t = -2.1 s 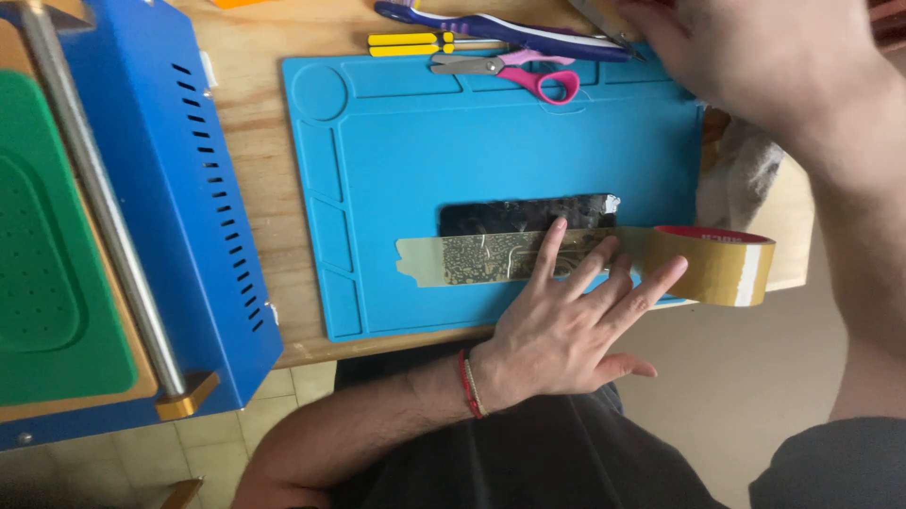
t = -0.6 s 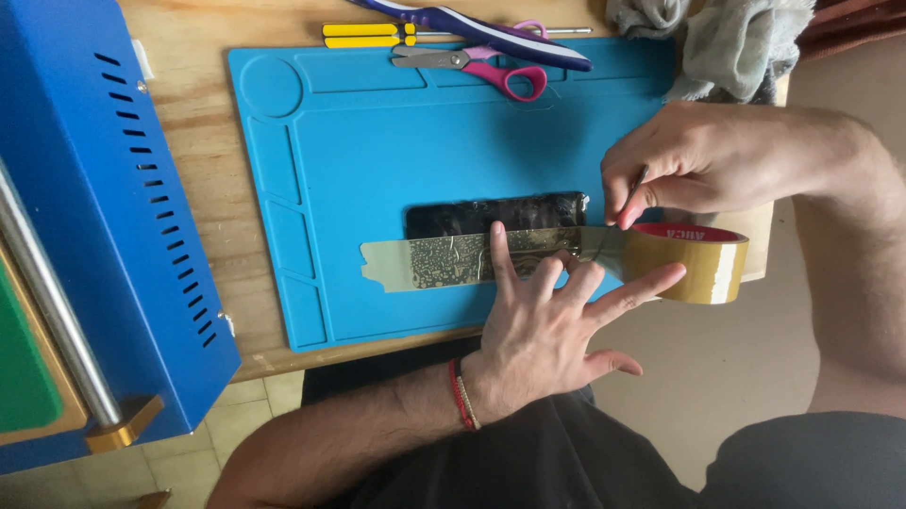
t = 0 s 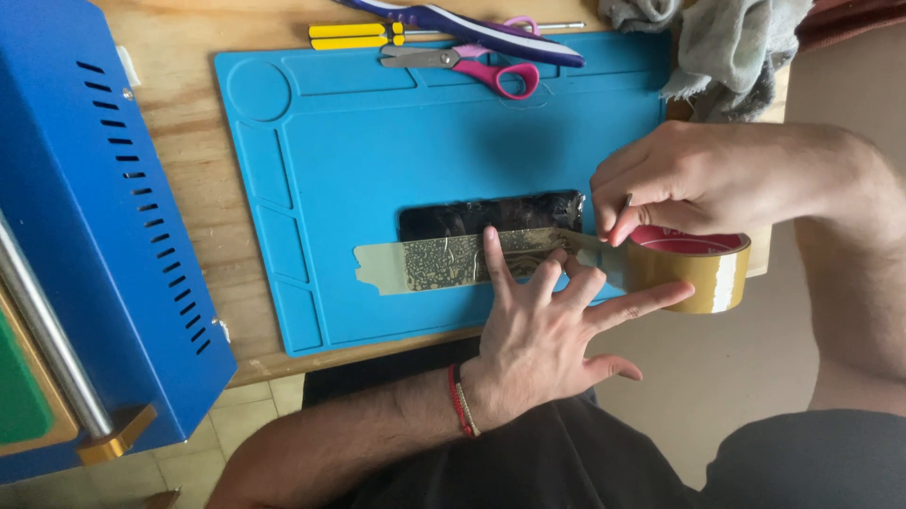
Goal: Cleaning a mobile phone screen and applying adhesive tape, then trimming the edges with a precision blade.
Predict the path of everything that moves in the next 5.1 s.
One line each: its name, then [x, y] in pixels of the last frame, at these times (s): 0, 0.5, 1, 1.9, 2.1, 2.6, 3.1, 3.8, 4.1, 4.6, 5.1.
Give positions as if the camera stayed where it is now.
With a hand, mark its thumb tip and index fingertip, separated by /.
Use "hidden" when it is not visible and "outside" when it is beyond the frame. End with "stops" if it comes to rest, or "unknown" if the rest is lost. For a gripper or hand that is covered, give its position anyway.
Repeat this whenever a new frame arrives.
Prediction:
roll of brown packing tape: [687, 269] [696, 264] [686, 266] [568, 282] [549, 289] [641, 262] [690, 232] [730, 224] [755, 229] [723, 243] [738, 282]
metal scalpel: [620, 216] [643, 174] [599, 138] stops
left hand: [648, 382]/[680, 293] [659, 376]/[693, 287] [661, 356]/[695, 291] [577, 335]/[549, 289] [529, 313]/[520, 318] [323, 271]/[324, 293] [342, 251]/[291, 247] [333, 244]/[328, 250] [344, 255]/[335, 260] [363, 252]/[357, 257] [374, 244]/[365, 249]
right hand: [618, 232]/[625, 237] [655, 168]/[649, 173] [671, 275]/[666, 214] [588, 334]/[604, 331] [556, 357]/[584, 334] [616, 304]/[664, 301] [684, 262]/[714, 228] [733, 283]/[735, 194] [725, 290]/[710, 193] [684, 296]/[702, 211] [769, 266]/[737, 291]

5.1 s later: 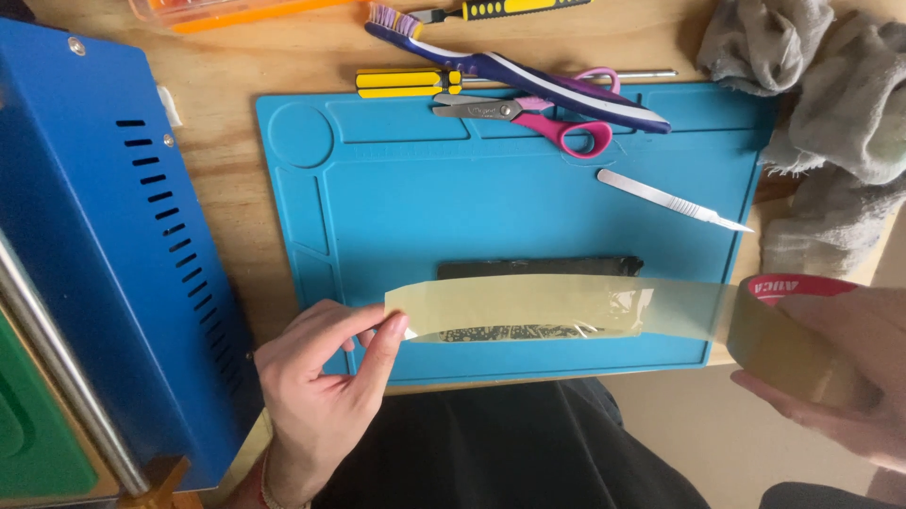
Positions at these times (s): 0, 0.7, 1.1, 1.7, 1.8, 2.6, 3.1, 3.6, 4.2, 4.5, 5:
roll of brown packing tape: [800, 342] [790, 331] [781, 325] [775, 324] [779, 324] [767, 319] [765, 322] [759, 317] [732, 314] stops
left hand: [403, 316]/[393, 318] [401, 316]/[392, 316] [402, 314]/[392, 315] [404, 312]/[394, 313] [403, 313]/[393, 314] [407, 309]/[399, 307] [406, 314]/[396, 308] [407, 318]/[397, 306] [399, 321]/[390, 309] [381, 323]/[371, 327] [489, 397]/[467, 372]
right hand: [840, 334]/[796, 351] [737, 374]/[771, 291] [730, 365]/[752, 282] [725, 364]/[748, 280] [728, 365]/[750, 278] [715, 354]/[740, 274] [713, 352]/[738, 277] [710, 348]/[737, 269] [692, 330]/[732, 280] [691, 325]/[732, 271] [667, 359]/[736, 272]

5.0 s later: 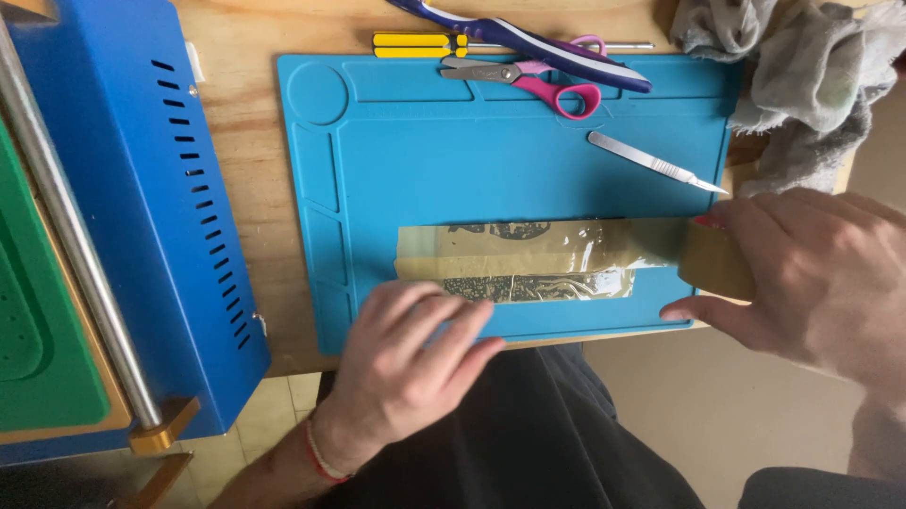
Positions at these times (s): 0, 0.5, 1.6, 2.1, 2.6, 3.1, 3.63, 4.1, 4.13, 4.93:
roll of brown packing tape: [722, 257] [738, 256] [738, 256] [738, 256] [738, 256] [750, 255] [758, 260] [769, 249] [771, 250] [794, 257]
metal scalpel: [655, 163] [655, 163] [655, 163] [655, 163] [653, 168] [699, 124] [671, 209] [716, 118] [710, 111] [634, 156]
left hand: [504, 335]/[484, 308] [533, 314]/[520, 235] [536, 376]/[489, 253] [561, 377]/[549, 260] [610, 393]/[599, 292] [684, 394]/[716, 295] [688, 383]/[728, 294] [695, 389]/[748, 296] [694, 387]/[749, 297] [580, 311]/[538, 214]
right hand: [664, 307]/[721, 224] [481, 391]/[478, 235] [550, 365]/[599, 252] [693, 178]/[715, 160] [682, 182]/[704, 189] [682, 188]/[670, 188] [673, 218]/[684, 256] [690, 174]/[694, 191] [693, 170]/[691, 182] [869, 295]/[846, 260]

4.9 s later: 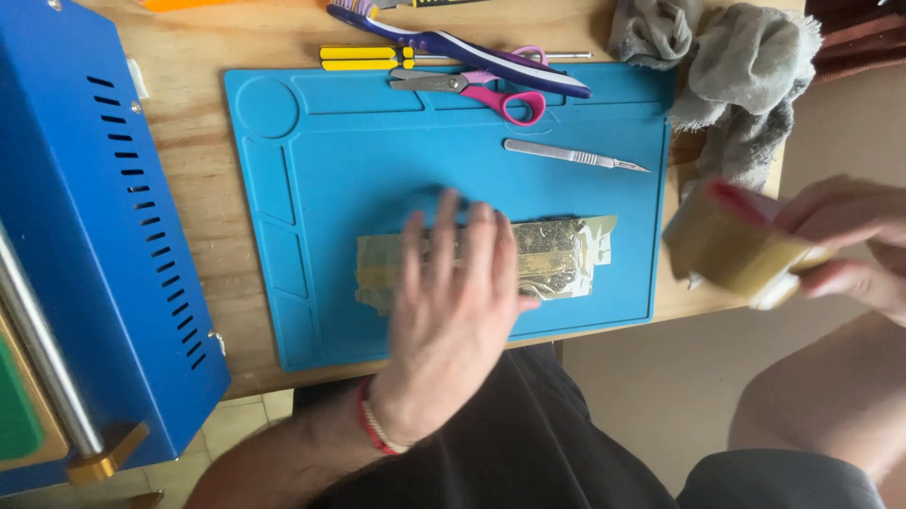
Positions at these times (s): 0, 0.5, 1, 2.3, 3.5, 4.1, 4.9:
roll of brown packing tape: [739, 246] [871, 68] [867, 78] hidden hidden hidden hidden
black phone screen panel: [495, 263] [505, 282] [470, 270] [450, 281] stops
metal scalpel: [575, 156] [575, 156] [575, 156] [575, 156] [586, 159] [705, 181] [587, 260]
left hand: [544, 308]/[495, 214] [479, 264]/[522, 228] [466, 293]/[469, 304] [452, 264]/[400, 227] [510, 400]/[527, 294] [561, 366]/[541, 248] [528, 282]/[513, 235]
right hand: [807, 278]/[785, 246] [898, 132]/[850, 118] [884, 139]/[879, 106] [783, 83]/[745, 67] [592, 156]/[627, 154] [702, 220]/[689, 224] [566, 266]/[559, 249]

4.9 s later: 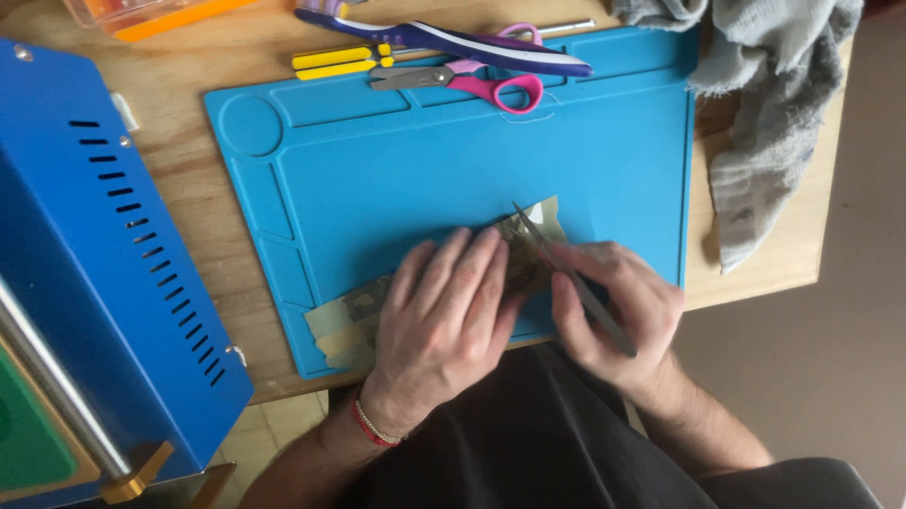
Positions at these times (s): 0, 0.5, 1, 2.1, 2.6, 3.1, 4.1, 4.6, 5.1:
black phone screen panel: [446, 290] [439, 290] [445, 290] [460, 302] [437, 260] [427, 257] stops
metal scalpel: [572, 277] [545, 298] [561, 331] [631, 339] [611, 320] [494, 259] [495, 283] [518, 307] [600, 271]
left hand: [523, 290]/[504, 242] [515, 298]/[509, 239] [519, 293]/[508, 235] [509, 290]/[503, 235] [431, 247]/[383, 181] [457, 248]/[445, 189] [448, 242]/[449, 182] [452, 244]/[450, 181] [491, 267]/[394, 196]
right hand: [561, 272]/[554, 255] [544, 282]/[539, 278] [556, 303]/[550, 305] [629, 330]/[630, 329] [605, 309]/[608, 303] [501, 250]/[493, 231] [507, 278]/[495, 270] [530, 300]/[517, 298] [677, 216]/[609, 212]

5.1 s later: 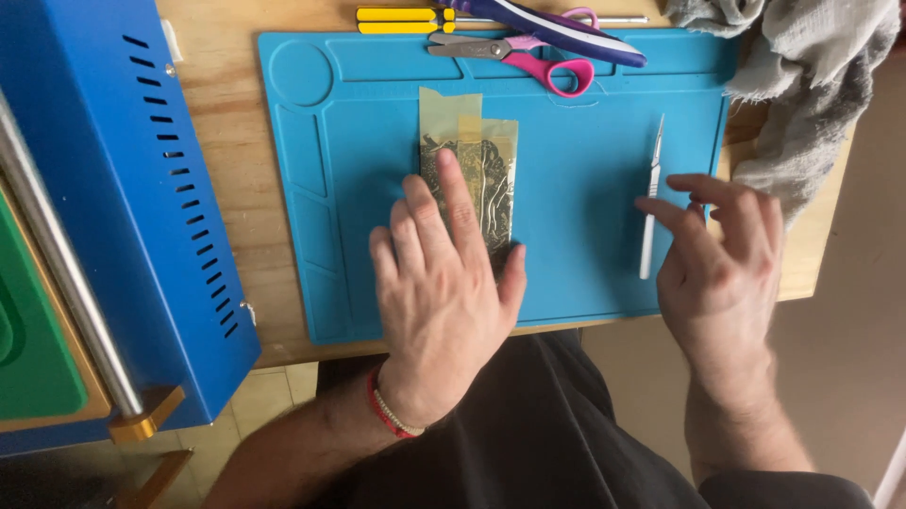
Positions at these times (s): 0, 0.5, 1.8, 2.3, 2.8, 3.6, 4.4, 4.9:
scrap of brown tape: hidden [472, 115] [493, 113] [547, 93] [555, 118] [578, 145] [582, 158] [566, 147]
left hand: [519, 246]/[443, 158] [481, 261]/[432, 149] [503, 227]/[477, 128] [512, 220]/[448, 126] [500, 236]/[480, 153] [499, 232]/[501, 154] [495, 237]/[478, 158] [496, 231]/[482, 159]
right hand: [709, 211]/[643, 202] [516, 130]/[522, 168] [537, 129]/[547, 139] [525, 171]/[582, 122] [514, 187]/[578, 147] [543, 185]/[604, 153] [539, 186]/[607, 176] [514, 186]/[602, 160]

